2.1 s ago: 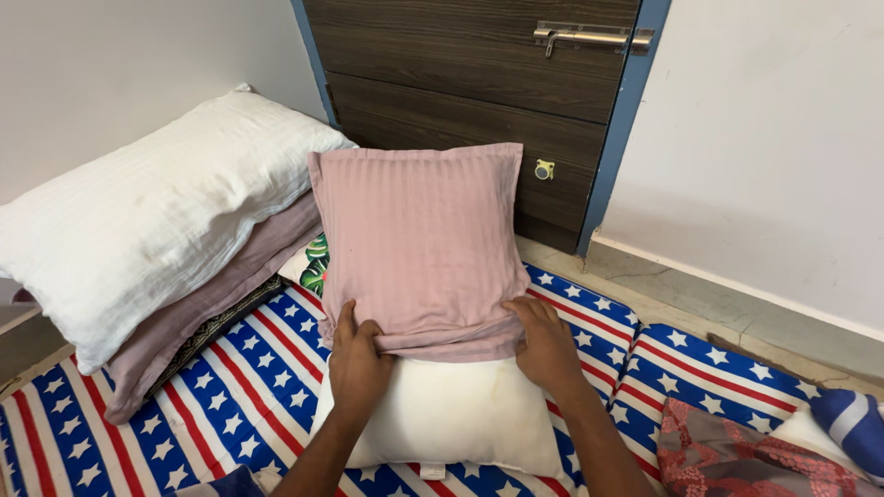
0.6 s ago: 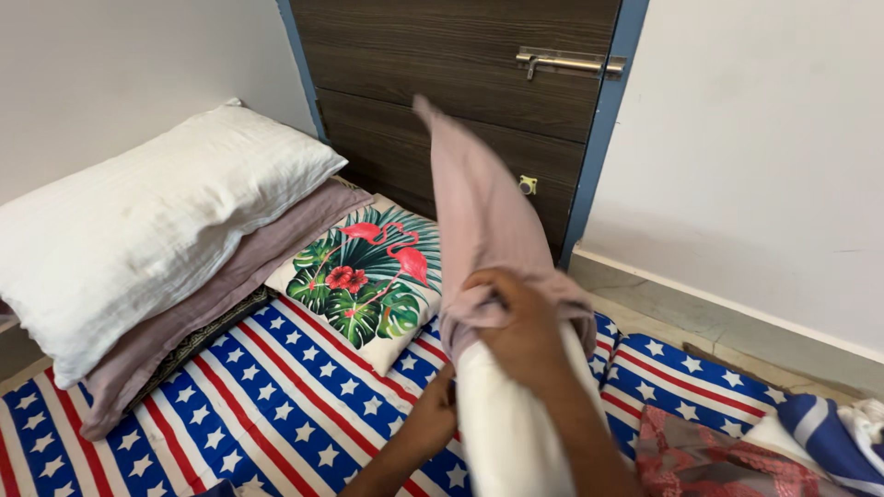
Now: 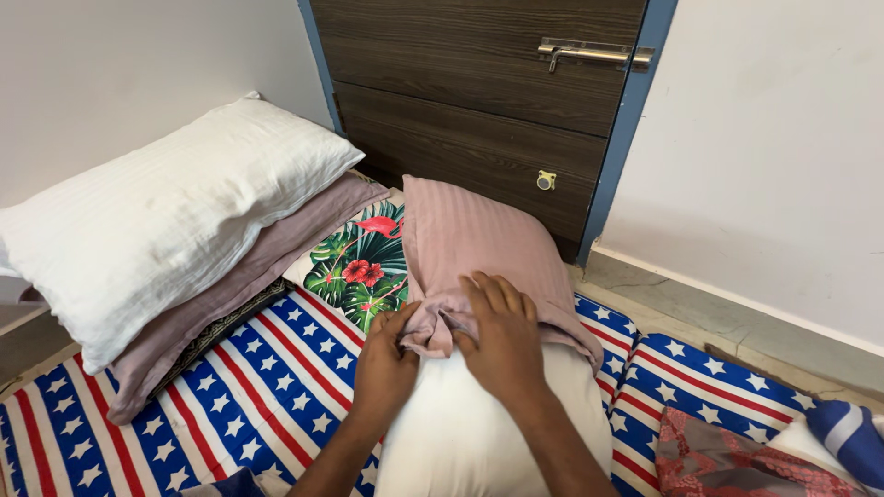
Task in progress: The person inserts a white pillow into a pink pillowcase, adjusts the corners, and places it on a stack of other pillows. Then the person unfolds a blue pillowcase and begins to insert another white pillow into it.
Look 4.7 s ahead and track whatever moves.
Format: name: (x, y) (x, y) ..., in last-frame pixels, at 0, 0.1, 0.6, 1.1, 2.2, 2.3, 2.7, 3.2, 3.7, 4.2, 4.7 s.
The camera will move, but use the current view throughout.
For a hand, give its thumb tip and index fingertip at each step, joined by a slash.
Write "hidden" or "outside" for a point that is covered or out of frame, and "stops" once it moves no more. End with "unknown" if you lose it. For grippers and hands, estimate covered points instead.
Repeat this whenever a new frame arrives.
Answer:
pink striped pillowcase: (483, 255) (482, 258) (482, 273) (479, 273) (480, 284) (481, 280) (482, 283) (488, 278) (485, 279) (477, 284) (480, 290)
white pillow with tag: (470, 421) (469, 424) (473, 449) (461, 446) (465, 444) (468, 444) (468, 451) (467, 445) (463, 447) (487, 461) (489, 466)
left hand: (411, 352)/(414, 305) (413, 351)/(422, 310) (406, 337)/(404, 332) (427, 368)/(430, 342) (415, 386)/(411, 329) (410, 381)/(406, 337) (402, 376)/(406, 351) (415, 360)/(420, 353) (407, 362)/(405, 354) (465, 416)/(475, 377) (458, 410)/(465, 380)
right hand: (462, 336)/(465, 283) (462, 337)/(464, 285) (439, 395)/(432, 351) (463, 355)/(455, 335) (493, 383)/(474, 346) (515, 377)/(498, 338) (511, 400)/(499, 377) (466, 367)/(448, 341) (472, 387)/(448, 359) (538, 375)/(524, 364) (528, 397)/(529, 377)

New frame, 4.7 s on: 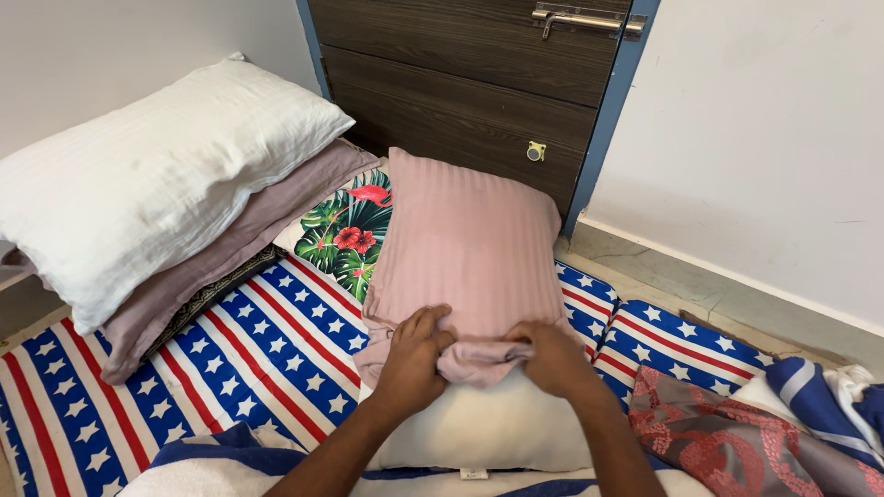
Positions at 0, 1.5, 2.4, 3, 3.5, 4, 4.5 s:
pink striped pillowcase: (470, 255) (510, 239) (492, 196) (491, 210) (473, 222) (490, 227) (472, 234)
white pillow with tag: (477, 420) (539, 398) (464, 351) (465, 366) (455, 378) (469, 383) (453, 397)
left hand: (448, 369)/(455, 341) (458, 352)/(466, 328) (435, 291)/(431, 254) (452, 307)/(439, 256) (434, 296)/(425, 279) (425, 314)/(434, 304) (427, 333)/(427, 271)
right hand: (514, 358)/(516, 339) (612, 267)/(604, 258) (473, 266)/(484, 223) (470, 273)/(466, 262) (419, 314)/(445, 259) (456, 287)/(467, 278) (447, 314)/(446, 300)

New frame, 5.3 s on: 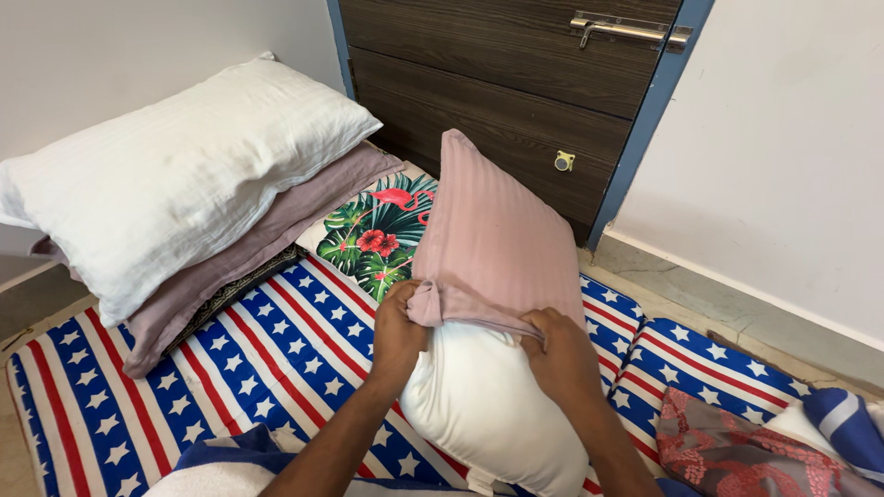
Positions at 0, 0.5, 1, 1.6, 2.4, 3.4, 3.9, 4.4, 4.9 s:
pink striped pillowcase: (497, 246) (495, 254) (497, 259) (495, 252) (476, 233) (485, 249) (491, 251) stops
white pillow with tag: (483, 398) (477, 411) (464, 416) (492, 405) (484, 382) (493, 398) (492, 404) (478, 394) (454, 384)
left hand: (428, 310)/(430, 289) (406, 301)/(408, 301) (402, 306)/(402, 303) (407, 307)/(407, 290) (409, 334)/(399, 297) (478, 376)/(471, 311) (478, 373)/(468, 313) (459, 343)/(466, 314) (408, 318)/(423, 300)
right hand: (520, 335)/(521, 316) (491, 362)/(493, 342) (484, 373)/(478, 359) (569, 367)/(582, 354) (563, 338)/(565, 319) (544, 388)/(567, 330) (551, 383)/(560, 370) (494, 365)/(532, 306) (471, 387)/(507, 304)

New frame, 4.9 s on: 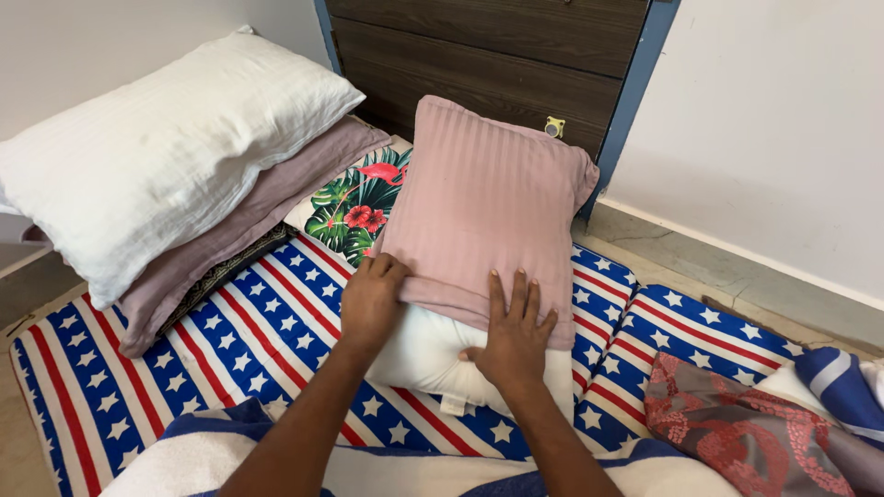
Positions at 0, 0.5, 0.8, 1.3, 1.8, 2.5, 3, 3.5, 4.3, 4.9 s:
white pillow with tag: (442, 356) (450, 365) (435, 356) (505, 368) (519, 367) (524, 367) (531, 374) (469, 368) (493, 371) (502, 341)
left hand: (394, 292)/(408, 273) (381, 332)/(400, 276) (386, 298)/(376, 276) (380, 289)/(383, 263) (386, 329)/(368, 299) (399, 289)/(415, 285) (424, 331)/(444, 283) (439, 382)/(433, 290) (431, 352)/(424, 288) (439, 340)/(414, 277)
right hand: (460, 358)/(495, 274) (475, 346)/(501, 275) (430, 355)/(445, 275) (413, 359)/(401, 299) (438, 324)/(432, 299) (447, 330)/(439, 289) (434, 332)/(439, 297) (474, 333)/(467, 307) (553, 350)/(551, 330) (557, 287)/(561, 289)

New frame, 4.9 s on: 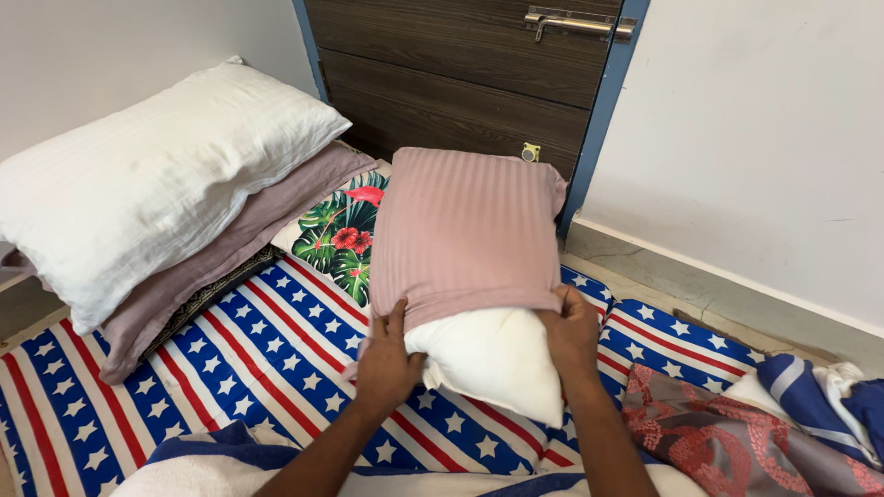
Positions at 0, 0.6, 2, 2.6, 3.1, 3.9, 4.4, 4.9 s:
pink striped pillowcase: (467, 235) (492, 215) (466, 217) (480, 212) (504, 223) (539, 218) (547, 246) (558, 279)
white pillow with tag: (483, 355) (449, 358) (441, 360) (463, 364) (493, 357) (487, 331) (445, 354) (525, 394)
left hand: (424, 355)/(399, 294) (448, 348)/(445, 326) (404, 303)/(419, 280) (448, 311)/(446, 320) (458, 326)/(450, 293) (383, 272)/(395, 269) (391, 278)/(416, 273) (443, 308)/(434, 300)
right hand: (534, 301)/(538, 303) (446, 288)/(457, 276) (421, 310)/(444, 257) (448, 299)/(471, 259) (499, 285)/(531, 260) (630, 264)/(635, 253) (465, 385)/(475, 289) (462, 339)/(466, 282)

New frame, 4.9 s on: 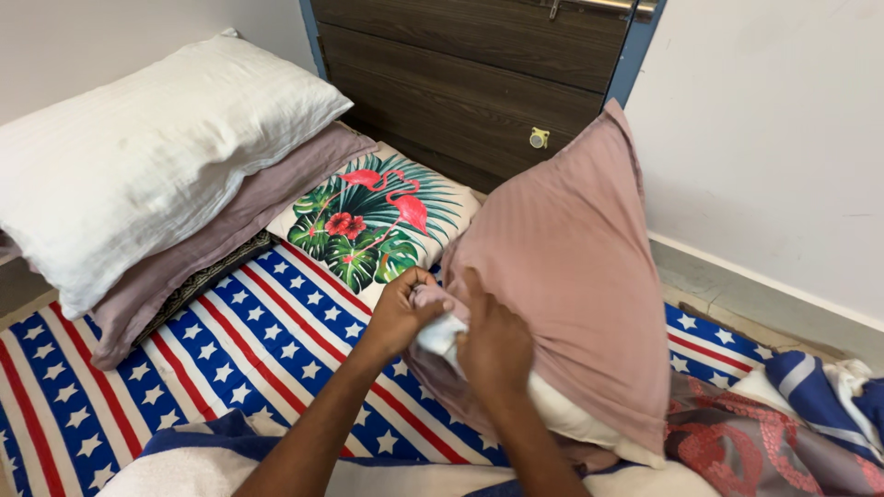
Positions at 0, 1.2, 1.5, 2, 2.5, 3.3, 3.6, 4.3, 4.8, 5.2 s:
pink striped pillowcase: (569, 276) (551, 288) (542, 298) (545, 291) (542, 288) (514, 283) (511, 280) (520, 259) (522, 241) (525, 247)
white pillow with tag: (532, 393) (447, 389) (477, 438) (427, 366) (417, 343) (525, 425) (502, 396) (450, 330) (470, 297) hidden
left hand: (448, 303)/(439, 294) (356, 343)/(336, 327) (393, 398)/(397, 409) (411, 382)/(405, 363) (372, 379)/(375, 375) (327, 291)/(335, 281) (338, 295)/(344, 268) (391, 300)/(400, 292) (406, 301)/(407, 268) (441, 333)/(458, 302)
right hand: (467, 335)/(472, 277) (439, 344)/(434, 310) (419, 389)/(416, 390) (452, 397)/(412, 344) (442, 347)/(419, 319) (432, 380)/(465, 393) (441, 352)/(434, 348) (429, 377)/(443, 373) (437, 352)/(440, 329) (451, 336)/(443, 320)

